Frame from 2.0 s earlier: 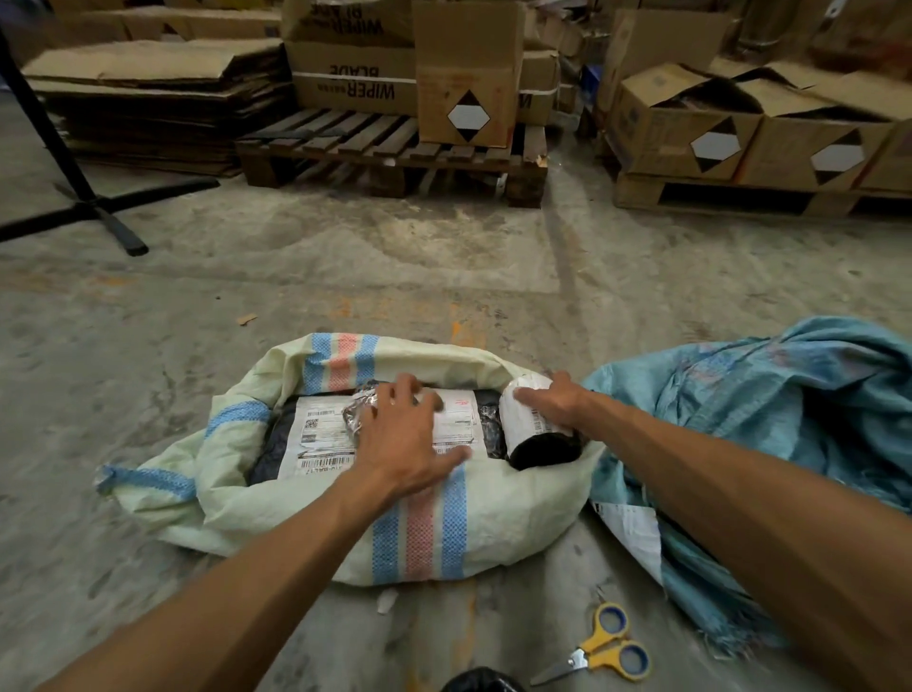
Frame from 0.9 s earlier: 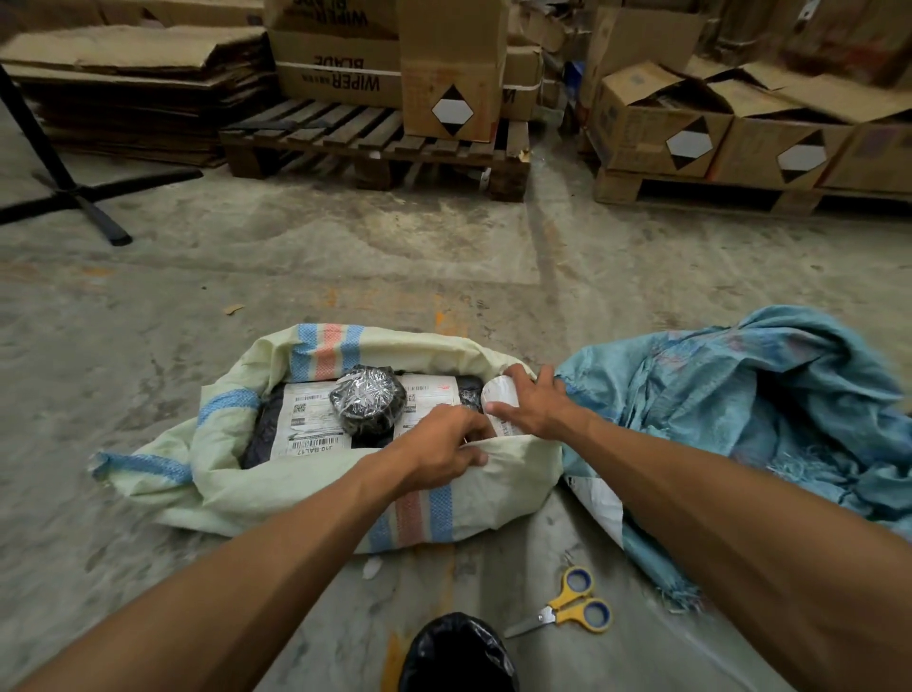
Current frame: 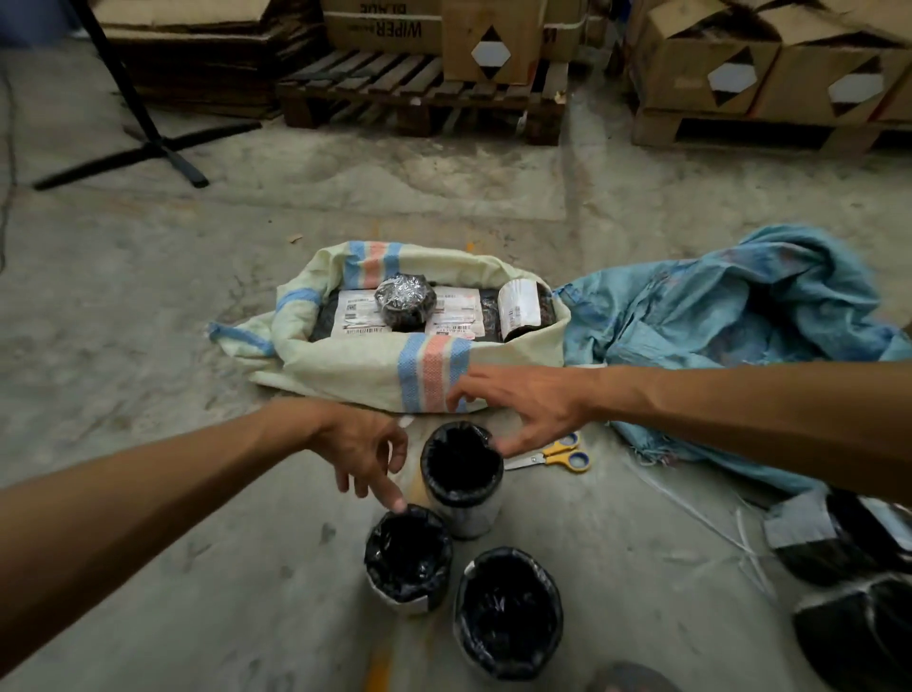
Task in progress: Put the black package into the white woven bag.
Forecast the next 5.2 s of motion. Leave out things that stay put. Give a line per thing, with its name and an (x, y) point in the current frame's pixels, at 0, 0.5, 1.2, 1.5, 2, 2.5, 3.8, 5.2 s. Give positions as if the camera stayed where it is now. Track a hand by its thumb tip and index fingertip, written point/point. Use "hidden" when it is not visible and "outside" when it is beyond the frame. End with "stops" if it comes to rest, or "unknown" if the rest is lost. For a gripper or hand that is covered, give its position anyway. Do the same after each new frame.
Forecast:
black cylindrical package with white label: (409, 559) (395, 535) (328, 307) (332, 316) (355, 299) (353, 308) hidden (349, 288)
tall black cylindrical package with white label: (462, 478) (474, 468) (469, 275) (489, 305) (484, 319) (479, 315) (474, 304) (474, 304)
crinkled shiny black package: hidden hidden hidden hidden hidden hidden outside (641, 303)
glossy black cylindrical package: (859, 642) (859, 642) (859, 642) (859, 642) (859, 642) (859, 642) (859, 642) (723, 363)
left hand: (400, 510)/(392, 472) (375, 485)/(394, 480) (286, 277)/(296, 289) (313, 272)/(307, 284) (373, 255)/(340, 244) (373, 246)/(347, 243) (828, 508)/(880, 433) (616, 269)/(629, 287)
right hand: (484, 444)/(454, 399) (463, 454)/(476, 444) (472, 209)/(472, 227) (457, 244)/(481, 261) (464, 253)/(481, 262) (455, 250)/(476, 249) outside (774, 370)/(803, 332)

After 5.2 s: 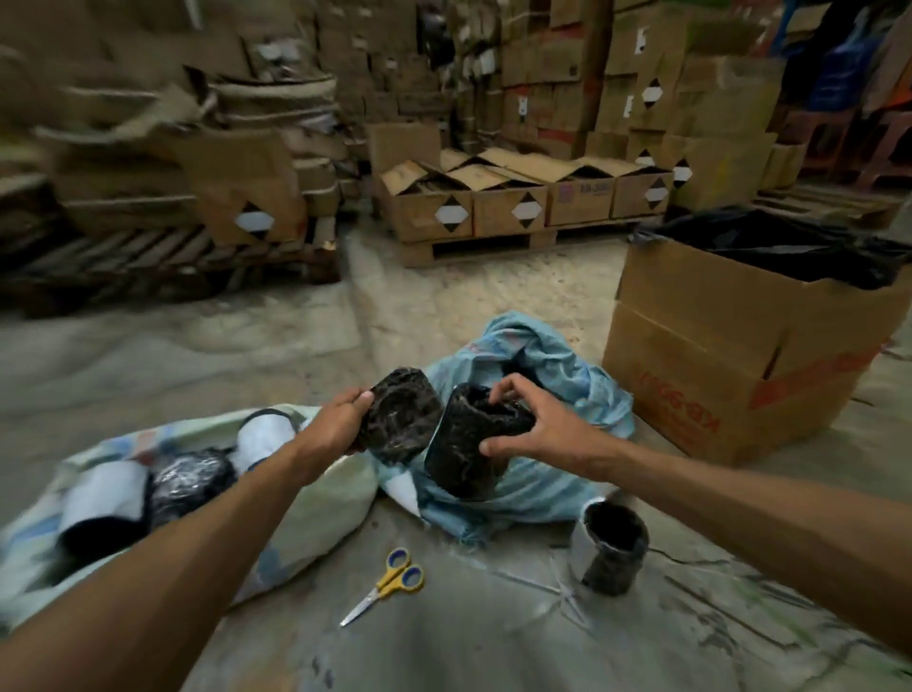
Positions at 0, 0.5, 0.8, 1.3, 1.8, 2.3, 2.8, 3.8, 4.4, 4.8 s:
white woven bag with stripes: (214, 528) (214, 528) (214, 528) (214, 528) (214, 528) (214, 528) (198, 547) (159, 541) (160, 552) (168, 544)
crinkled shiny black package: (399, 415) (82, 446) (2, 497) (26, 520) (56, 529) (72, 531) (60, 513) stops
glossy black cylindrical package: (475, 441) (220, 427) (197, 446) (196, 457) (191, 467) (166, 439) (182, 463) (183, 489) (138, 524) (129, 511)
left hand: (368, 395)/(383, 406) (15, 442)/(49, 462) outside (22, 490)/(13, 543) (66, 514)/(16, 533) (67, 508)/(45, 530) (12, 538)/(17, 553) (21, 517)/(18, 451) (33, 522)/(44, 482) (21, 507)/(33, 473)
right hand: (481, 446)/(492, 409) (194, 415)/(237, 391) (168, 424)/(217, 413) (161, 442)/(204, 415) (162, 461)/(185, 425) (120, 439)/(171, 394) (124, 474)/(158, 405) (113, 482)/(147, 471) (86, 473)/(130, 437) (143, 473)/(142, 454)

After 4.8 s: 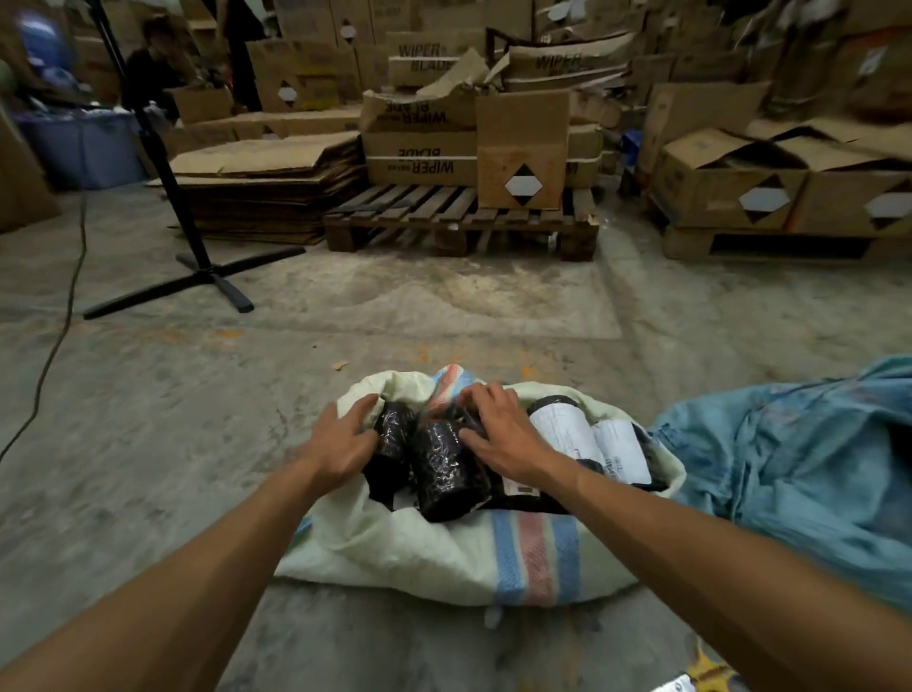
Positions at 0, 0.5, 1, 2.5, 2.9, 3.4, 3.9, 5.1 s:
white woven bag with stripes: (477, 517) (492, 536) (492, 536) (492, 536) (492, 536) (492, 536) (492, 536) (525, 521)
large black cylindrical package with barcode label: hidden hidden outside (461, 489) (456, 427) (451, 422) (458, 416) (427, 415)
small black package with white label: hidden outside outside (580, 457) (525, 427) (523, 423) (529, 429) (520, 432)
left hand: (372, 431)/(374, 396) (651, 485)/(630, 469) outside (407, 436)/(414, 473) (423, 360)/(426, 374) (422, 326)/(418, 363) (500, 384)/(461, 362) (393, 372)/(385, 418)
right hand: (463, 431)/(462, 410) (756, 442)/(746, 402) outside (593, 410)/(586, 421) (507, 379)/(515, 395) (501, 383)/(509, 373) (508, 380)/(504, 392) (651, 458)/(648, 507)

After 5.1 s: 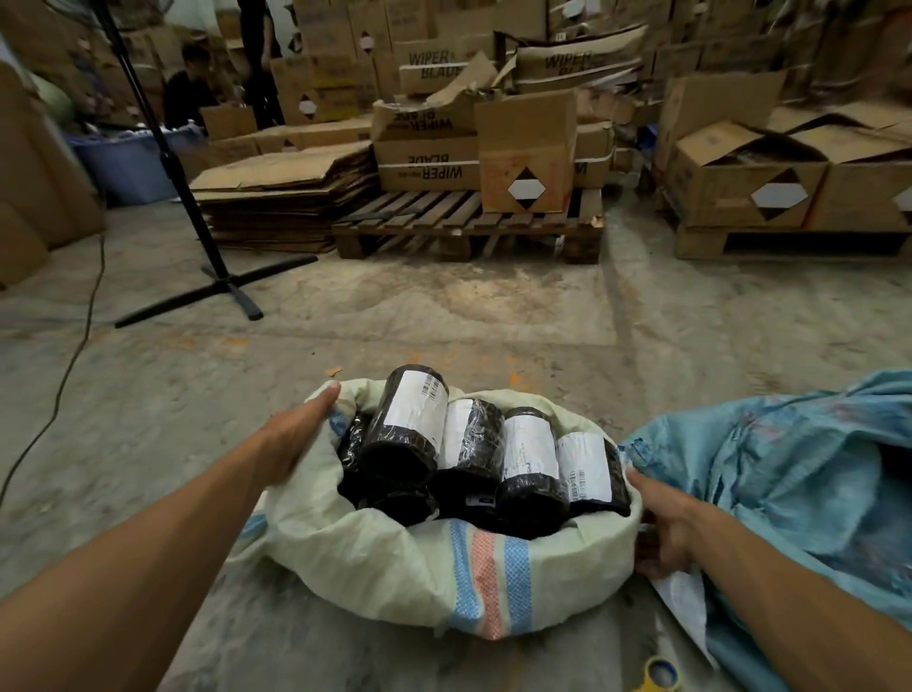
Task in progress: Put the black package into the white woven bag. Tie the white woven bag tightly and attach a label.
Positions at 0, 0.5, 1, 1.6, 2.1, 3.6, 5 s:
white woven bag with stripes: (453, 535) (462, 516) (454, 492) (427, 480) (414, 490) outside (904, 604)
left hand: (344, 385)/(342, 428) (348, 392)/(329, 378) (318, 329)/(332, 354) (284, 307)/(301, 318) (216, 331)/(221, 328) (425, 258)/(377, 262) (596, 62)/(563, 155)
right hand: (613, 472)/(610, 523) (602, 467)/(615, 486) (622, 354)/(604, 378) (590, 274)/(587, 301) (698, 268)/(686, 266) outside outside

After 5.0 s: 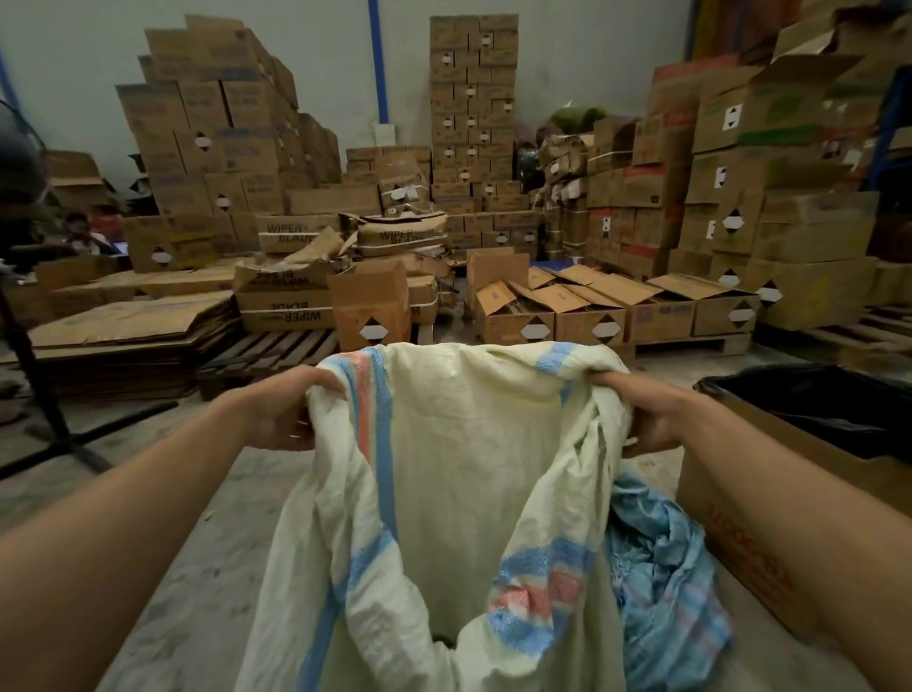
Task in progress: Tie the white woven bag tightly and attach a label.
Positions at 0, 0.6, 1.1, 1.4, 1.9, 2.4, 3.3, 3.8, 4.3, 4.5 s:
white woven bag with stripes: (449, 535) (449, 516) (460, 513) (454, 489) (473, 460) (476, 472) (458, 477) (469, 505) (453, 491) (451, 488)
left hand: (350, 389)/(350, 404) (280, 385)/(262, 397) (353, 371)/(355, 366) (329, 319)/(314, 328) (420, 221)/(447, 243) (466, 239)/(464, 259) (450, 258)/(449, 248) (469, 418)/(433, 318) (436, 312)/(436, 306) (432, 259)/(428, 274)
right hand: (577, 381)/(580, 407) (654, 358)/(667, 359) (588, 356)/(582, 335) (638, 356)/(648, 348) (565, 247)/(560, 233) (514, 291)/(511, 270) (440, 392)/(460, 290) (485, 328)/(472, 344) (483, 389)/(535, 345) (460, 483)/(491, 355)

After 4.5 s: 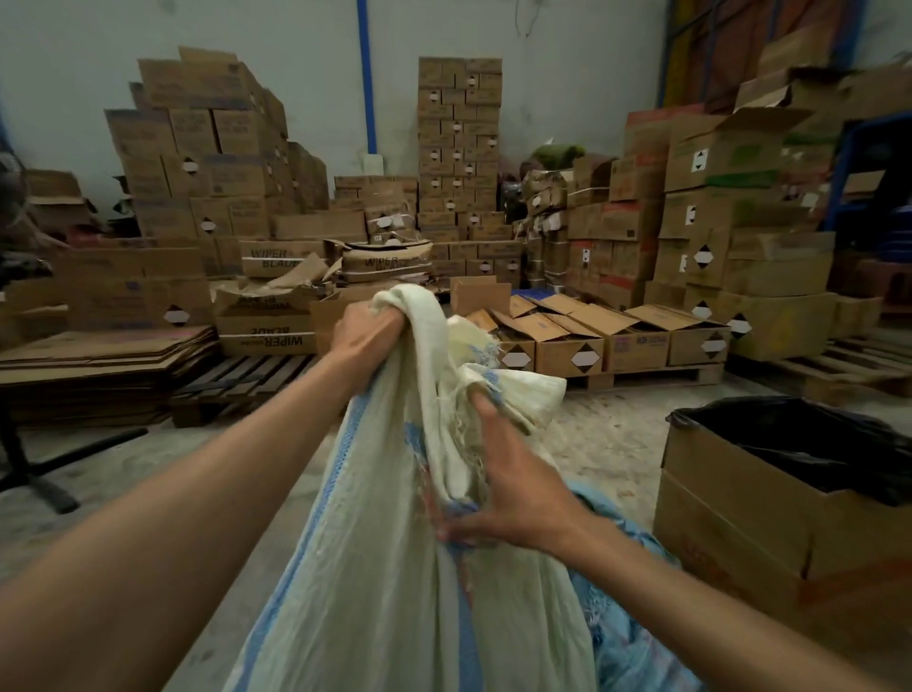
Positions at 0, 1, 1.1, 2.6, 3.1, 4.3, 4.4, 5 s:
white woven bag with stripes: (420, 528) (449, 496) (439, 493) (448, 413) (458, 421) (442, 481) (440, 483) (421, 485)
left hand: (407, 297)/(403, 311) (473, 327)/(484, 323) (447, 315)/(458, 309) (441, 218)/(455, 175) (461, 295)/(436, 253) (465, 452)/(444, 416) (462, 447)/(453, 415) (423, 424)/(423, 422)
right hand: (429, 523)/(462, 393) (466, 278)/(487, 246) (521, 232)/(551, 229) (481, 256)/(483, 262) (489, 240)/(499, 249) (551, 227)/(550, 243) (522, 271)/(540, 264) (543, 335)/(532, 342)

